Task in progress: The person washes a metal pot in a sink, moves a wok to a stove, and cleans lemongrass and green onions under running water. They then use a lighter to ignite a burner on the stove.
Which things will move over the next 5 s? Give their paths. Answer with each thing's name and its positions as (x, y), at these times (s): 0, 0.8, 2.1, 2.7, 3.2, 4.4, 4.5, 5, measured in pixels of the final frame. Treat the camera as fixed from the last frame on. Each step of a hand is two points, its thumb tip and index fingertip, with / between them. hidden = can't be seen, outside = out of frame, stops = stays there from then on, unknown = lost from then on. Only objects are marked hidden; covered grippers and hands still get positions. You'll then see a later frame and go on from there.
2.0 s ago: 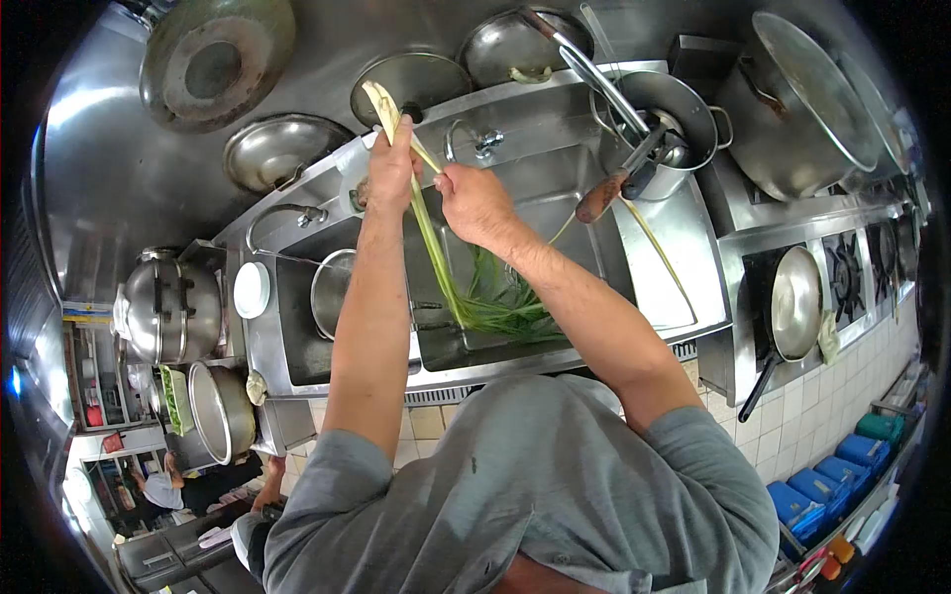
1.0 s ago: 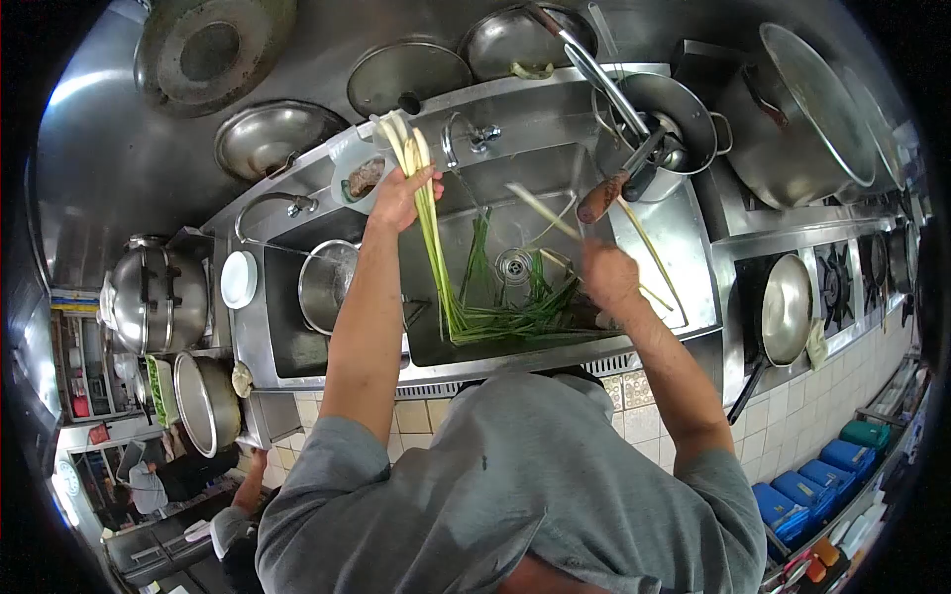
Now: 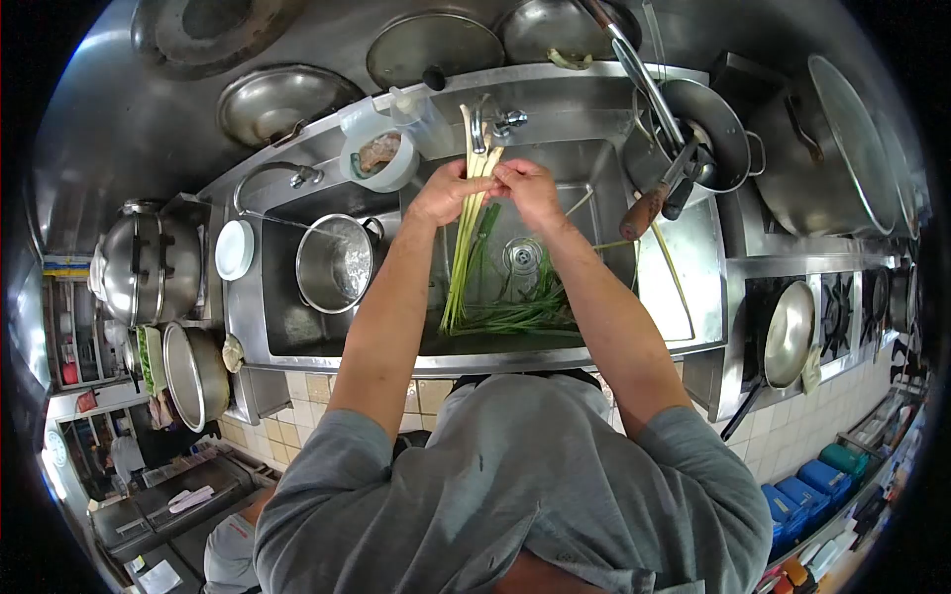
bunch of green onions: (462, 252) (463, 251) (479, 265) (471, 259) (462, 245) (400, 122) (418, 104) (368, 89)
left hand: (491, 176)/(496, 165) (493, 170)/(493, 165) (519, 171)/(502, 130) (489, 141)/(496, 137) (472, 159)/(470, 149) outside outside outside
right hand: (497, 164)/(492, 168) (508, 179)/(511, 185) (520, 261)/(538, 227) (460, 245)/(468, 250) (445, 211)/(450, 210) (482, 171)/(484, 164) (485, 171)/(487, 166) (541, 210)/(543, 179)

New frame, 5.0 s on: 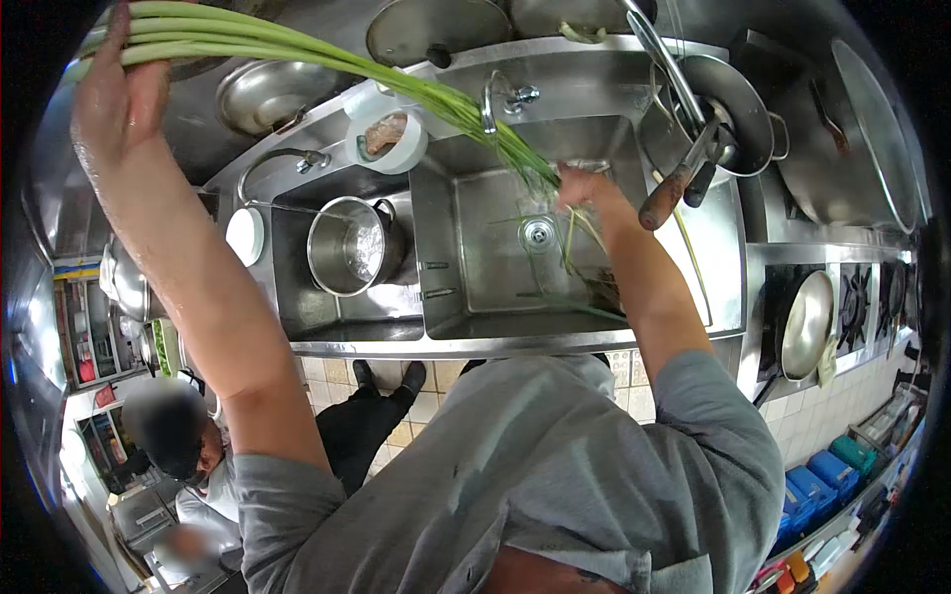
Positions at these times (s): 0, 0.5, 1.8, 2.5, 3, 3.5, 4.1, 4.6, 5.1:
bunch of green onions: (364, 71) (335, 91) (306, 197) (366, 190) (345, 254) (375, 159) (529, 218) (531, 251) (531, 251)
green onion peelings: (580, 238) (580, 238) (580, 238) (556, 175) (554, 277) (570, 279) (550, 247) (577, 339) (451, 483)
right hand: (556, 189)/(558, 157) (522, 186)/(526, 172) (637, 257)/(642, 248) (568, 197)/(570, 186) (531, 315)/(536, 298) (554, 307)/(560, 310) (619, 232)/(619, 226) (638, 259)/(635, 222) (548, 330)/(544, 324)

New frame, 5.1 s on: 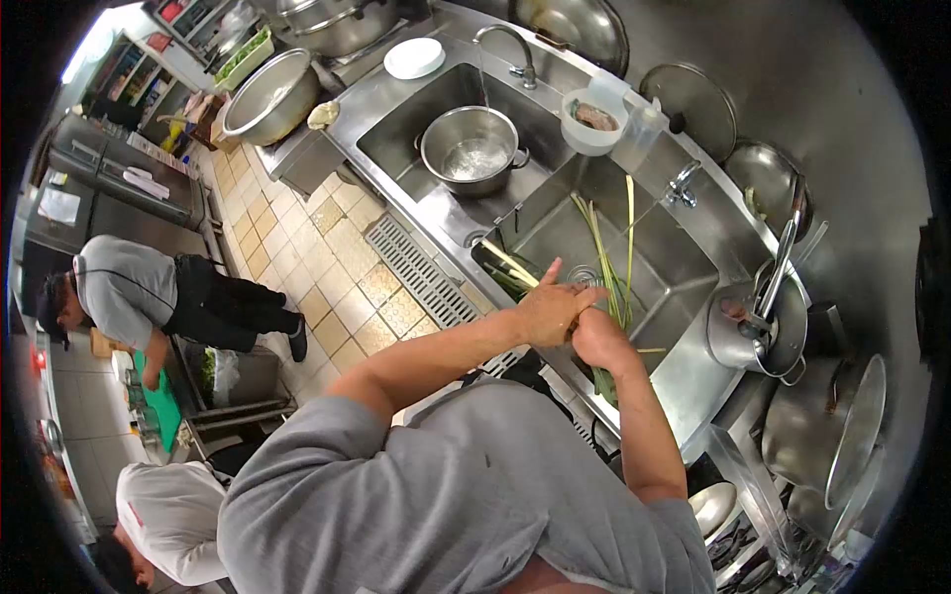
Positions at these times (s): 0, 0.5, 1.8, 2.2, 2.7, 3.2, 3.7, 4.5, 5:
green onion peelings: (557, 304) (460, 328) (315, 327) (336, 361) (242, 412) (218, 394) (188, 372) hidden hidden
left hand: (568, 324)/(602, 286) (438, 374)/(443, 311) (309, 311)/(307, 325) (351, 369)/(345, 369) (247, 398)/(261, 405) (243, 413)/(241, 425) (350, 423)/(361, 424) (335, 381)/(341, 375) (452, 263)/(449, 269)
right hand: (581, 325)/(578, 321) (459, 333)/(445, 319) (337, 359)/(338, 352) (329, 350)/(326, 345) (274, 376)/(283, 372) (213, 400)/(215, 399) (188, 380)/(185, 377) (266, 405)/(268, 409) (476, 359)/(481, 362)

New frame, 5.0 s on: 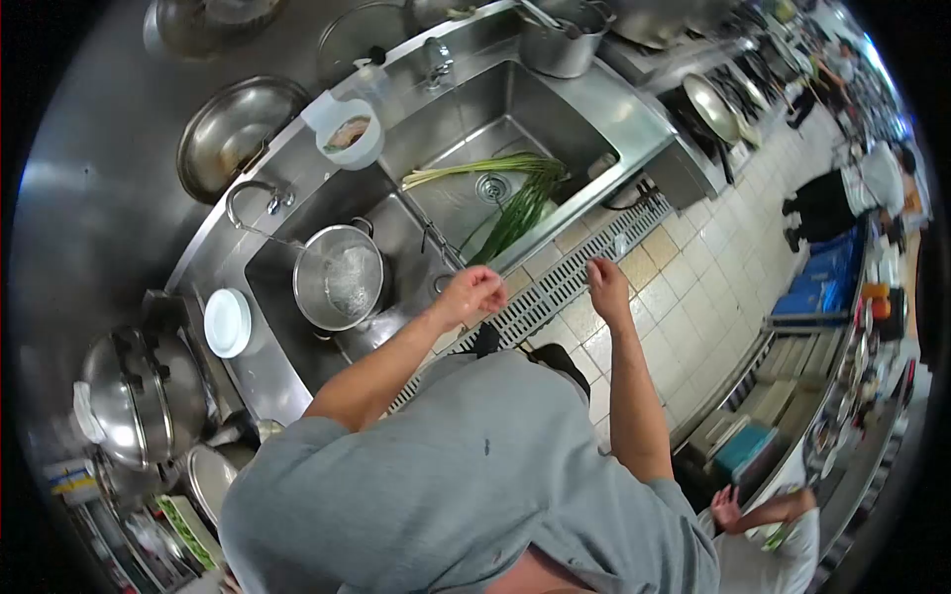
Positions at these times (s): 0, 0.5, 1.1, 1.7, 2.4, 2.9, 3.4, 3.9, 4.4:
red-handled long lighter: hidden hidden hidden hidden hidden (913, 370) (913, 370) (913, 370) (892, 348)
left hand: (496, 274)/(501, 279) (458, 68)/(461, 70) (474, 192)/(474, 198) (483, 192)/(485, 200) (513, 194)/(515, 198) (620, 244)/(616, 252) (688, 264)/(683, 266) (784, 233)/(780, 234) (729, 351)/(726, 365)
right hand: (589, 263)/(588, 262) (507, 137)/(504, 144) (427, 85)/(428, 94) (435, 62)/(441, 77) (681, 192)/(673, 190) (727, 382)/(727, 390) (820, 337)/(820, 337) (898, 341)/(905, 343) (914, 323)/(914, 328)

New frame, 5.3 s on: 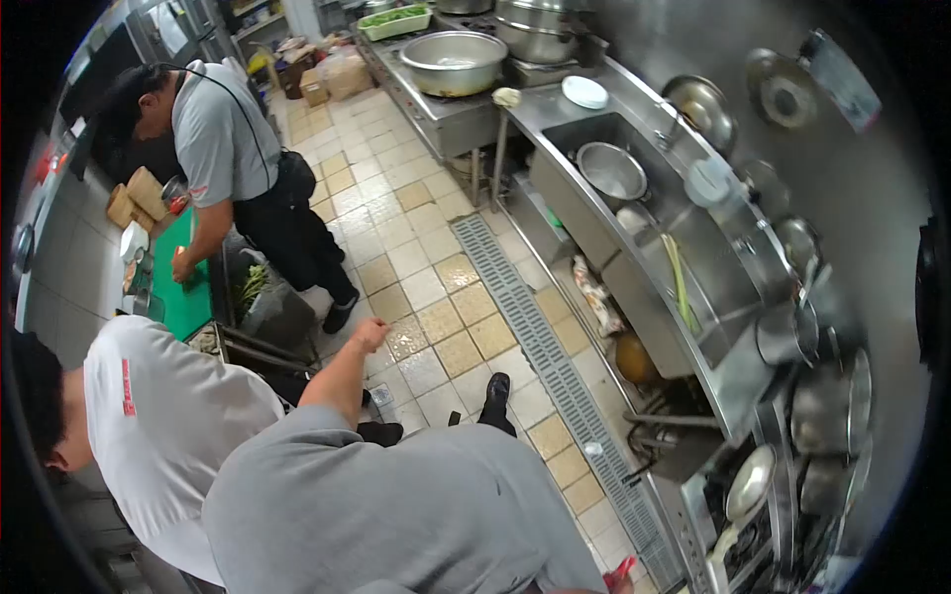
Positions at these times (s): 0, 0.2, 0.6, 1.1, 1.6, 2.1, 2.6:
red-handled long lighter: (623, 570) (627, 449) (464, 137) (418, 97) (386, 57) (393, 47) (394, 40)
left hand: (389, 325)/(386, 327) (380, 341)/(375, 343) (332, 290)/(334, 296) (355, 121)/(356, 127) (372, 75)/(372, 81) (389, 73)/(392, 75) (390, 75)/(392, 76)
right hand: (616, 545)/(611, 550) (624, 438)/(620, 446) (480, 151)/(470, 140) (421, 110)/(422, 105) (382, 67)/(390, 64) (387, 53)/(397, 55) (393, 44)/(396, 47)

